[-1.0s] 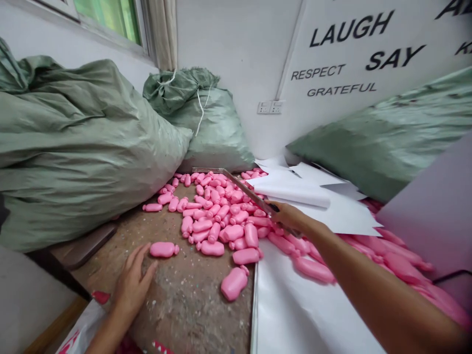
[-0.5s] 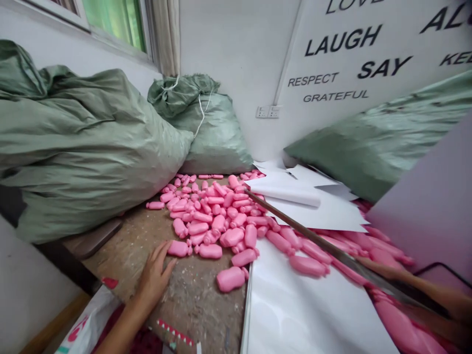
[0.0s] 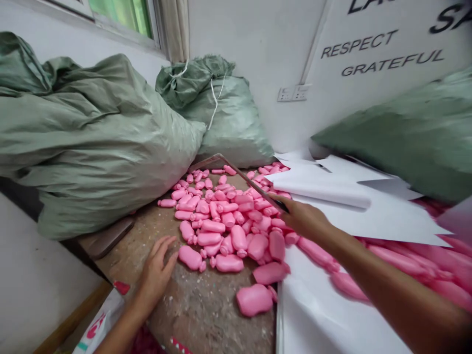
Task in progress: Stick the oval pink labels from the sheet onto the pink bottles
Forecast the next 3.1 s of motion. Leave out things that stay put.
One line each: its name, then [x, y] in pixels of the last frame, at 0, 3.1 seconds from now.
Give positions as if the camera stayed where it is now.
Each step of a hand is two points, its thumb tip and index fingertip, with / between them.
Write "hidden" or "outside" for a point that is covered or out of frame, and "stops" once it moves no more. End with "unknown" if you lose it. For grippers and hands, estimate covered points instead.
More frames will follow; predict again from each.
long metal scraper: [247, 180] [450, 303]
pink bottle: [255, 299] [215, 324]
left hand: [174, 250]/[176, 238] outside/[228, 331]
right hand: [283, 214]/[270, 196] outside

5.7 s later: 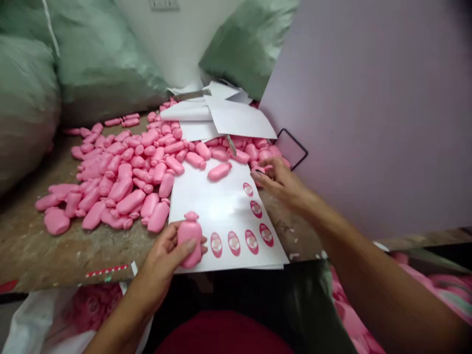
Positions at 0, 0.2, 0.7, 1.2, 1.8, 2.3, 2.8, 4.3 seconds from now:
small black craft knife: hidden [245, 228] [235, 234] [234, 234] [234, 234] [234, 234] [243, 231] [241, 236]
pink bottle: [190, 240] [192, 226] [199, 221] [200, 221] [200, 221] [196, 219] [203, 228] [209, 238]
left hand: [199, 234]/[194, 225] [205, 222]/[198, 218] [205, 216]/[202, 208] [206, 215]/[202, 206] [207, 216]/[203, 207] [198, 211]/[197, 206] [204, 215]/[207, 209] [216, 231]/[215, 218]

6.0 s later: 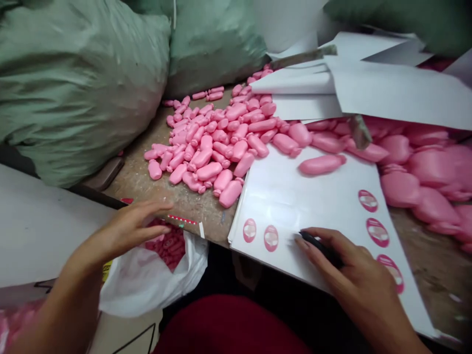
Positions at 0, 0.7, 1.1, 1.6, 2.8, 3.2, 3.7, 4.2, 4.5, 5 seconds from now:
small black craft knife: [320, 248] [304, 245] [301, 241] [300, 239] [346, 256] [345, 260] [347, 260] [341, 257] [340, 250] [327, 239]
pink bottle: [230, 193] [260, 204] [261, 204] [261, 205] [287, 241] [288, 243] [287, 242] [291, 244] [289, 240] [225, 233]
oval pink label: [271, 238] [271, 238] [271, 238] [271, 238] [285, 247] [282, 246] [282, 247] [286, 247] [286, 245] [224, 236]
left hand: [177, 223]/[181, 210] [272, 203]/[265, 187] [274, 196]/[262, 186] [273, 197]/[268, 191] [282, 204]/[303, 221] [282, 207]/[304, 221] [281, 208]/[303, 221] [313, 241]/[310, 229] [320, 274]/[302, 220] [226, 227]/[230, 217]
right hand: [302, 243]/[302, 236] [296, 240]/[288, 237] [293, 236]/[288, 235] [290, 233]/[287, 232] [305, 239]/[307, 251] [303, 239]/[307, 252] [303, 238]/[307, 252] [303, 236]/[306, 245] [307, 239]/[315, 234] [304, 232]/[307, 231]

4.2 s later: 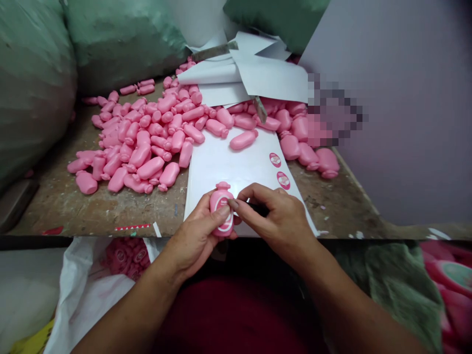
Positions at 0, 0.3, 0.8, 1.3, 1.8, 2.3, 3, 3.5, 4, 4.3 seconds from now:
small black craft knife: [256, 206] [254, 202] [248, 197] [238, 205] [223, 208] [228, 204] [226, 203] [225, 201] [224, 203] [239, 194]
pink bottle: [221, 210] [222, 208] [173, 225] hidden hidden hidden hidden hidden hidden hidden
pink bottle: [169, 175] [169, 175] [169, 175] [170, 173] [165, 164] [196, 175] stops
oval pink label: [223, 215] [223, 214] [174, 229] hidden hidden hidden hidden hidden hidden hidden
oval pink label: [199, 209] [199, 209] [199, 209] [199, 209] [199, 209] [199, 209] [199, 209] [199, 209] [204, 206] [201, 198]
left hand: [232, 201]/[232, 193] [242, 225]/[228, 189] [168, 217]/[176, 207] [170, 185]/[170, 177] [178, 172]/[168, 147] [202, 175]/[199, 167] [202, 175]/[199, 166] [202, 175]/[198, 169] [197, 171]/[197, 169] [200, 174]/[196, 167]
right hand: [231, 201]/[236, 207] [233, 202]/[239, 196] [231, 198]/[237, 196] [225, 201]/[224, 203] [219, 206]/[215, 207] [220, 201]/[219, 204] [220, 199]/[220, 203] [218, 198]/[219, 203] [214, 200]/[222, 204] [216, 195]/[229, 204]

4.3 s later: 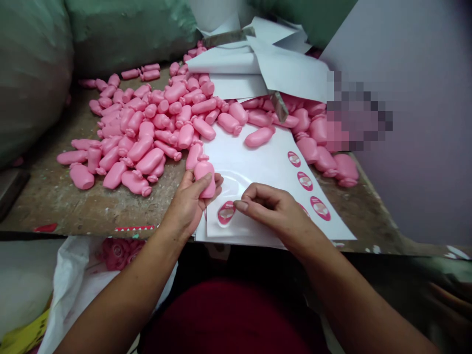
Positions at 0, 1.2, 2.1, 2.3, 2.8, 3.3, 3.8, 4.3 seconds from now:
sheet of oval pink labels: [260, 177] [260, 177] [260, 177] [260, 177] [260, 177] [256, 188] [263, 183] [269, 181]
small black craft knife: [260, 203] [273, 211] [277, 205] [279, 211] [299, 206] [317, 201] [306, 216] [291, 215]
pink bottle: [204, 178] [234, 219] [236, 219] [231, 226] hidden hidden hidden hidden
pink bottle: [135, 182] [135, 182] [135, 182] [135, 182] [135, 182] [139, 177] [242, 191] [255, 188]
oval pink label: [226, 212] [244, 227] [243, 227] [238, 235] hidden hidden hidden hidden
left hand: [212, 175]/[207, 167] [219, 193]/[237, 194] [249, 236]/[242, 203] [240, 217]/[240, 206] [117, 210]/[126, 192] [149, 186]/[147, 178] [266, 197]/[251, 187] [268, 184]/[260, 179]
right hand: [233, 202]/[246, 213] [237, 208]/[245, 220] [252, 198]/[254, 206] [251, 203]/[255, 212] [253, 202]/[254, 209] [311, 198]/[307, 208] [293, 212]/[287, 214] [281, 209]/[279, 212]

